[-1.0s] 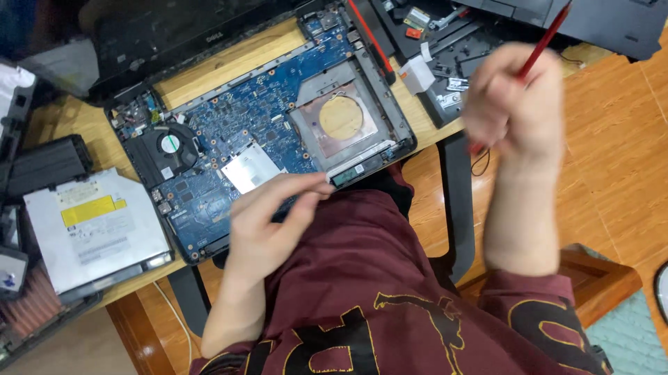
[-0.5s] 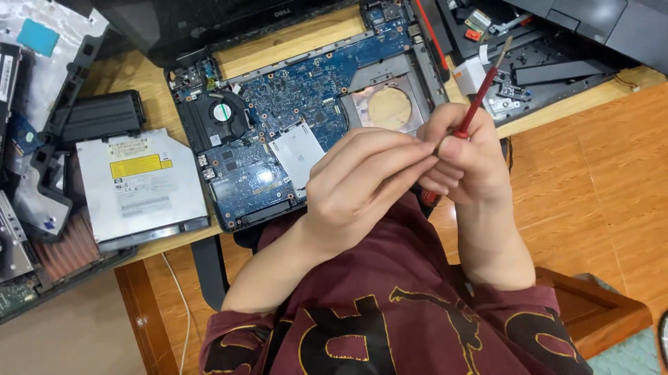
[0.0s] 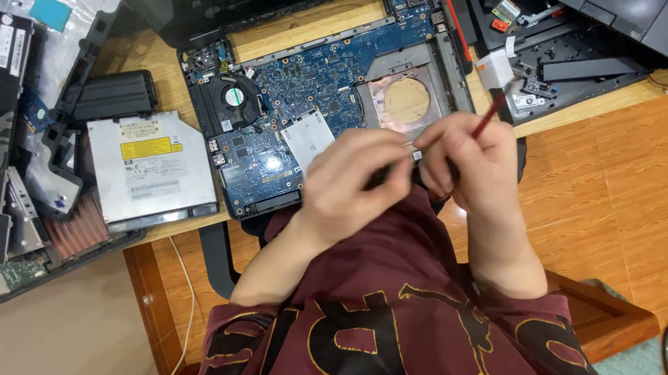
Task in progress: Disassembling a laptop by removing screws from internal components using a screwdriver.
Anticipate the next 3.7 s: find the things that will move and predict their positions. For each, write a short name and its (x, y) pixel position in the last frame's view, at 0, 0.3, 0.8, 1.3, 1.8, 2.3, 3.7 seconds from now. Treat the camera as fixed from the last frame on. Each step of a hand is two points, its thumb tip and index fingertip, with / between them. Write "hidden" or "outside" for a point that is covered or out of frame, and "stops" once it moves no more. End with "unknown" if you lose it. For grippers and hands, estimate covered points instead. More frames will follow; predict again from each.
red-handled screwdriver: (476, 133) (452, 155) (416, 186) (387, 212) (426, 185) (427, 183) (400, 169)
left hand: (401, 155)/(393, 145) (222, 131)/(234, 133) (236, 136)/(244, 137) (256, 157)/(264, 164) (372, 170)/(378, 159) (373, 166)/(382, 157) (338, 161)/(340, 151)
right hand: (455, 138)/(436, 152) (528, 365)/(511, 328) outside/(485, 341) (377, 216)/(378, 195) (411, 186)/(408, 167) (414, 188)/(406, 165) (439, 208)/(426, 161)

